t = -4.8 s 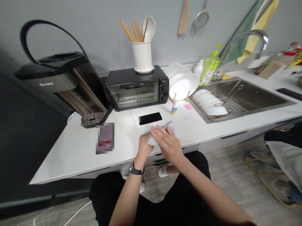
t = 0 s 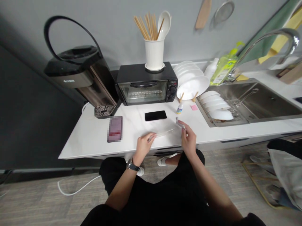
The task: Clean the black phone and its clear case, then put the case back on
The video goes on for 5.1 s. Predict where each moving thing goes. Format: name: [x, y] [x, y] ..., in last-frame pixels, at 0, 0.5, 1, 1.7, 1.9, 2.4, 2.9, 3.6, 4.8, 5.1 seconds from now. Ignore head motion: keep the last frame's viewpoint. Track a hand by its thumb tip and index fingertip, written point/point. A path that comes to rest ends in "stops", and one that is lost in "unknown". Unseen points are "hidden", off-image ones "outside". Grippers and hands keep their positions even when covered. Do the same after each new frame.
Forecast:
clear phone case: [165, 132] [157, 135] [160, 133] [162, 134] [161, 135] [162, 134] [158, 134] [158, 137] [161, 135] [161, 137]
white cleaning wipe: [180, 124] [167, 131] [158, 135] [159, 137] [174, 128] [160, 136] [163, 133] [171, 133] [179, 127] [160, 137]
left hand: [155, 136]/[156, 136] [152, 137]/[156, 139] [149, 139]/[152, 144] [150, 139]/[152, 144] [155, 138]/[158, 137] [150, 139]/[153, 144] [152, 138]/[154, 141] [154, 139]/[158, 139] [157, 138]/[159, 137] [149, 139]/[154, 144]
right hand: [183, 129]/[178, 124] [162, 140]/[154, 132] [153, 145]/[143, 139] [155, 146]/[145, 139] [171, 137]/[164, 127] [154, 146]/[145, 138] [158, 143]/[152, 134] [164, 143]/[158, 133] [174, 137]/[170, 126] [154, 148]/[146, 138]

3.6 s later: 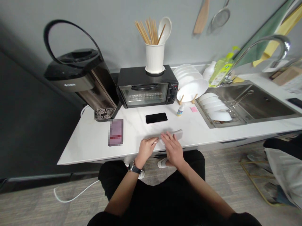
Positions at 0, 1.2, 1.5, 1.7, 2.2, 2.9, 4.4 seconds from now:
white cleaning wipe: [174, 135] [180, 129] [163, 140] [175, 135] [160, 140] [159, 141] [164, 136]
left hand: [156, 141]/[159, 141] [159, 141]/[161, 139] [151, 142]/[156, 146] [156, 142]/[162, 141] [153, 141]/[155, 146] stops
right hand: [166, 145]/[160, 136] [176, 139]/[172, 128] [156, 151]/[149, 141] [171, 144]/[165, 135] [149, 147]/[148, 136] [144, 153]/[147, 139] [144, 152]/[147, 138]

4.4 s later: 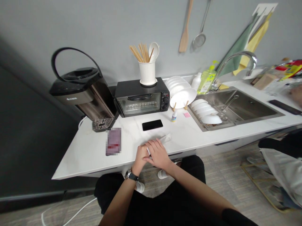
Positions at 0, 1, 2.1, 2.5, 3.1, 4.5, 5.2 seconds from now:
white cleaning wipe: [160, 141] [163, 139] [163, 139] [164, 137] [170, 134] [167, 137] [164, 140]
left hand: [150, 149]/[150, 153] [150, 147]/[150, 152] [152, 146]/[150, 152] [155, 144]/[156, 145] [156, 144]/[156, 143] [154, 145]/[156, 146] [149, 147]/[150, 152]
right hand: [141, 159]/[144, 145] [151, 146]/[147, 141] [154, 143]/[152, 142] [158, 140]/[156, 138] [164, 139]/[160, 136] [162, 141]/[158, 138] [150, 151]/[145, 142]

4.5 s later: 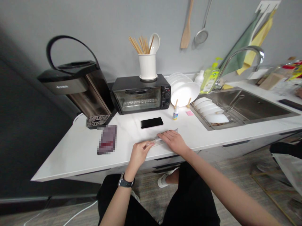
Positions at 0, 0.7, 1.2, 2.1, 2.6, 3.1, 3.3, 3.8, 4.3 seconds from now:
clear phone case: [157, 140] [157, 139] [154, 138] [148, 139] [151, 137] [154, 135] [155, 135] [153, 137] hidden
white cleaning wipe: [168, 134] [164, 137] [166, 134] [147, 139] [155, 134] [154, 134] [156, 132] [152, 137] [145, 138]
left hand: [153, 144]/[154, 145] [147, 146]/[148, 151] [151, 136]/[151, 135] [153, 139]/[154, 141] [154, 138]/[154, 144] [153, 139]/[153, 145] [155, 139]/[154, 146] [155, 140]/[152, 148] [154, 142]/[155, 145]
right hand: [162, 139]/[157, 135] [148, 149]/[142, 138] [165, 135]/[161, 132] [151, 138]/[142, 131] [147, 141]/[136, 134] [148, 140]/[139, 134] [157, 131]/[150, 127] [152, 133]/[151, 134] [144, 137]/[150, 139]

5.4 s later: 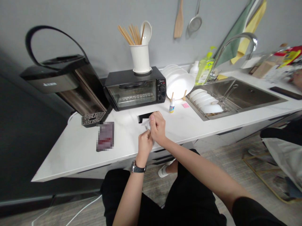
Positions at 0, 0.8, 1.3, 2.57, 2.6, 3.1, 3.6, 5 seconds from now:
white cleaning wipe: [148, 124] [147, 128] [153, 126] [146, 130] [147, 130] [148, 120] [147, 129] hidden
left hand: [151, 134]/[151, 140] [150, 135]/[151, 141] [150, 134]/[151, 138] [150, 134]/[152, 134] stops
right hand: [152, 116]/[148, 126] [143, 129]/[147, 130] [142, 136]/[141, 135] [143, 129]/[144, 132] [143, 130]/[145, 132] [153, 111]/[155, 122] [148, 128]/[143, 127] [142, 131]/[147, 134]

